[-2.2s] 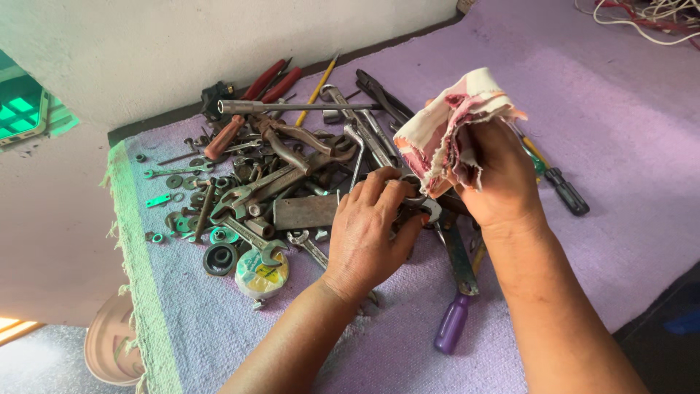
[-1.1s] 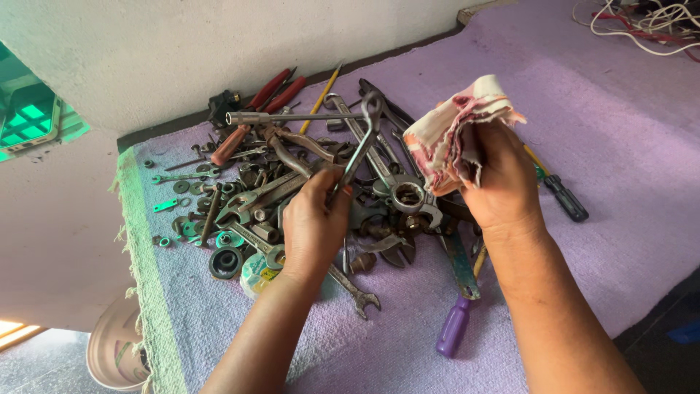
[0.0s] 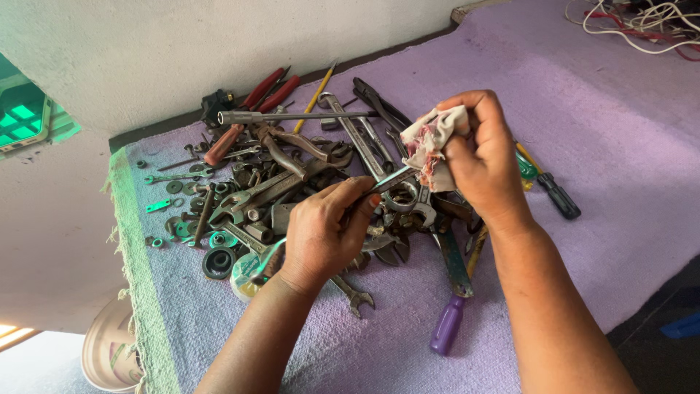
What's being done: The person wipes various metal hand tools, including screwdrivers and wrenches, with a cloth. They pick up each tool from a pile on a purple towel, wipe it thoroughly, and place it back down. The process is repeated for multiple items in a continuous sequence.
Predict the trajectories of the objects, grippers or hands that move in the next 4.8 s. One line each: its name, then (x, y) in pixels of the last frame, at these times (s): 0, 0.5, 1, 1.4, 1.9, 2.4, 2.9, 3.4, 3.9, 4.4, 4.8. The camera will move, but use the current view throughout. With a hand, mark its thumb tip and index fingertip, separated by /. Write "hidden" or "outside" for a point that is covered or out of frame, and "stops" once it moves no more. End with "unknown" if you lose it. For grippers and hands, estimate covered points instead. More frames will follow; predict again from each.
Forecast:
white cloth with pink and orange stripes: (435, 144) (442, 131) (434, 140) (448, 136) (487, 104) (479, 120) (470, 123) (416, 139) (484, 115) (392, 164) (365, 185)
long offset double ring spanner: (355, 200) (366, 201) (339, 197) (332, 194) (392, 192) (385, 192) (393, 193) (394, 180) (440, 162) (397, 158) (372, 196)
left hand: (375, 200)/(372, 184) (385, 201)/(381, 188) (364, 196)/(360, 185) (336, 197)/(317, 195) (403, 202)/(382, 223) (397, 195)/(387, 221) (401, 199)/(375, 220) (400, 192)/(409, 221) (411, 208)/(415, 233) (326, 166)/(354, 163) (346, 163)/(365, 151)
right hand: (447, 133)/(444, 110) (459, 113)/(448, 97) (443, 123)/(443, 106) (456, 125)/(462, 108) (492, 110)/(456, 81) (510, 96)/(474, 102) (483, 108)/(447, 105) (433, 130)/(400, 130) (489, 110)/(453, 108) (411, 157)/(375, 162) (375, 180)/(353, 197)

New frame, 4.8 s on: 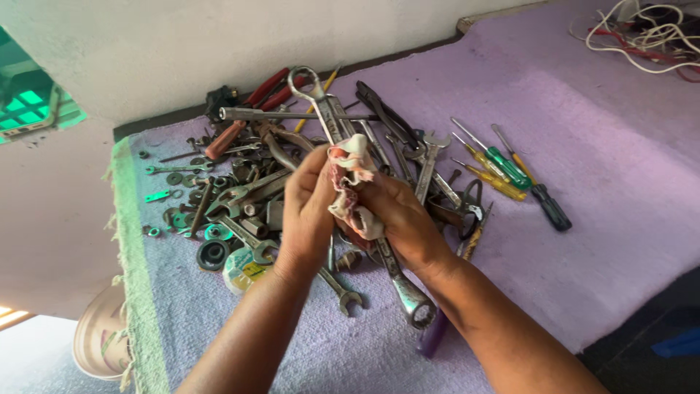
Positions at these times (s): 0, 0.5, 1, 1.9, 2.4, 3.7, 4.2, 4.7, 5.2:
white cloth with pink and orange stripes: (352, 186) (354, 189) (333, 222) (330, 179) (354, 184) (405, 178) (383, 168) (347, 189) (343, 182)
long offset double ring spanner: (359, 197) (336, 126) (310, 103) (309, 103) (318, 95) (333, 50) (277, 61) (278, 68) (275, 55)
left hand: (335, 163)/(355, 153) (322, 71)/(350, 70) (302, 55)/(333, 61) (306, 100)/(331, 89) (313, 103)/(343, 98) (347, 67)/(372, 58) (298, 72)/(320, 66) (294, 74)/(317, 68) (286, 71)/(310, 53)
right hand: (363, 181)/(340, 197) (362, 179)/(334, 181) (332, 216)/(311, 213) (334, 197)/(325, 190) (365, 173)/(356, 155) (395, 155)/(387, 157) (391, 160)/(367, 149) (358, 188)/(346, 152) (359, 171)/(346, 153)

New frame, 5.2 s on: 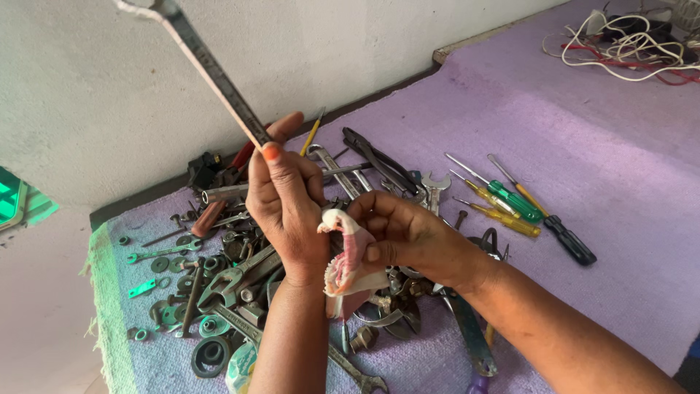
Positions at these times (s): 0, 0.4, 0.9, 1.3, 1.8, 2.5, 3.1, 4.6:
white cloth with pink and orange stripes: (350, 260) (396, 193) (412, 156) (444, 148) (428, 187) (442, 173) (445, 171) (478, 149)
long offset double ring spanner: (257, 134) (326, 123) (403, 180) (400, 193) (349, 206) (353, 206) (357, 198) (406, 186)
left hand: (272, 153)/(296, 123) (337, 146)/(351, 126) (410, 191)/(413, 202) (402, 202)/(409, 219) (345, 212)/(338, 215) (356, 203)/(356, 213) (359, 198)/(353, 197) (399, 192)/(409, 194)
right hand: (368, 249)/(349, 222) (418, 168)/(399, 153) (436, 153)/(417, 139) (485, 124)/(460, 113) (445, 149)/(438, 139) (465, 142)/(476, 106) (471, 132)/(442, 135) (518, 143)/(480, 111)

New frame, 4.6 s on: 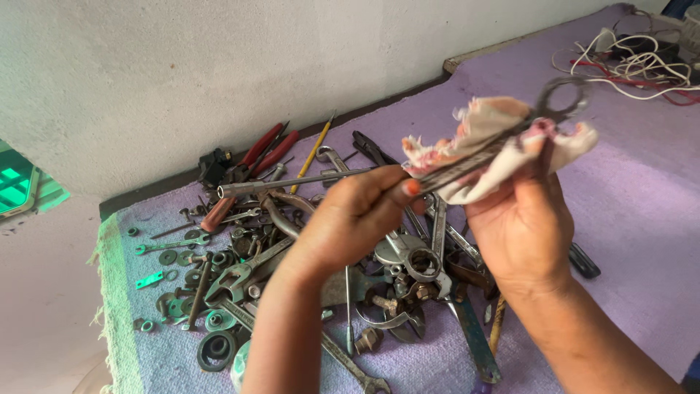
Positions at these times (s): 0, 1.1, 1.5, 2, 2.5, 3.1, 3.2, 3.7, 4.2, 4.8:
white cloth with pink and orange stripes: (494, 151) (371, 272) (371, 301) (386, 267) (383, 267) (409, 273) (429, 216) (414, 193) (491, 155) (497, 156)
long offset double ring spanner: (421, 184) (376, 266) (344, 242) (271, 193) (213, 183) (261, 175) (276, 163) (396, 168) (483, 154) (490, 195)
left hand: (415, 190)/(423, 193) (307, 146)/(332, 172) (237, 140)/(296, 132) (200, 138)/(244, 141) (178, 152)/(185, 127) (336, 227)/(324, 197) (341, 227)/(328, 188) (405, 243)/(380, 186) (415, 247)/(406, 217) (431, 264)/(421, 240)
right hand: (534, 146)/(497, 114) (370, 251)/(346, 259) (366, 280)/(346, 279) (393, 259)/(361, 248) (381, 259)/(367, 237) (395, 255)/(377, 242) (430, 201)/(408, 195) (415, 189)/(401, 177) (486, 143)/(475, 133) (501, 157)/(508, 148)

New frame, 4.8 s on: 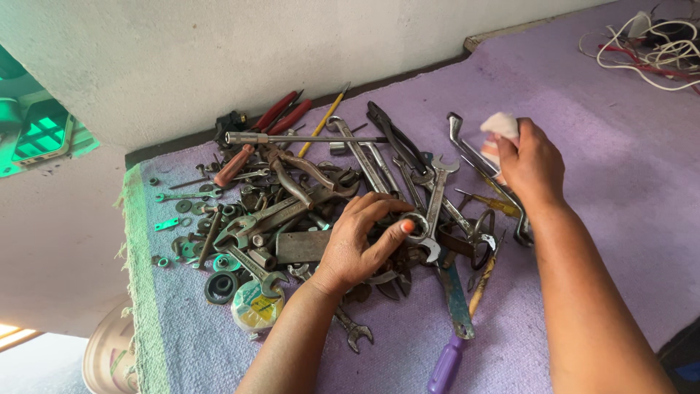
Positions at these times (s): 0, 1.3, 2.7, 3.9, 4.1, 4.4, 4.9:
white cloth with pink and orange stripes: (499, 140) (527, 137) (454, 121) (454, 125) (456, 116) (465, 121) (466, 132)
long offset double ring spanner: (489, 178) (442, 189) stops
large shiny open-end wrench: (434, 208) (452, 214) (337, 174) (434, 197) (428, 200) (421, 204) (419, 209)
left hand: (412, 227)/(407, 207) (459, 239)/(454, 211) (337, 174)/(363, 197) (438, 203)/(439, 244) (439, 206)/(434, 242) (433, 210)/(420, 237) (425, 215)/(411, 252)
right hand: (501, 141)/(511, 133) (508, 125)/(519, 117) (486, 116)/(470, 108) (488, 117)/(462, 106) (486, 123)/(462, 107) (483, 138)/(473, 99) (482, 127)/(475, 106)

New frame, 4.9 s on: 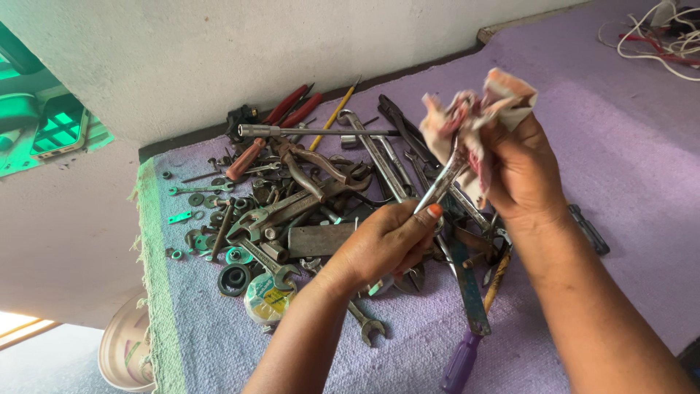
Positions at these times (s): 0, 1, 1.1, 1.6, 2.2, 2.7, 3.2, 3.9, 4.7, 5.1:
white cloth with pink and orange stripes: (477, 123) (416, 143) (400, 157) (523, 116) (395, 194) (353, 251) (357, 283) (484, 151) (471, 178) (463, 189)
large shiny open-end wrench: (429, 201) (409, 184) (405, 183) (480, 179) (396, 155) (324, 199) (311, 219) (477, 123) (509, 172) (509, 172)
left hand: (434, 206)/(420, 244) (417, 184)/(429, 214) (411, 184)/(423, 217) (463, 221)/(462, 227) (303, 164)/(342, 152) (286, 160)/(316, 167) (267, 166)/(298, 176) (362, 179)/(368, 170) (356, 188)/(362, 177) (367, 194)/(375, 184)
right hand: (492, 117)/(485, 95) (455, 129)/(423, 131) (445, 142)/(415, 144) (547, 96)/(515, 87) (403, 174)/(382, 175) (351, 246)/(352, 246) (336, 273)/(338, 275) (476, 138)/(471, 150) (462, 169)/(474, 173) (447, 204)/(459, 190)

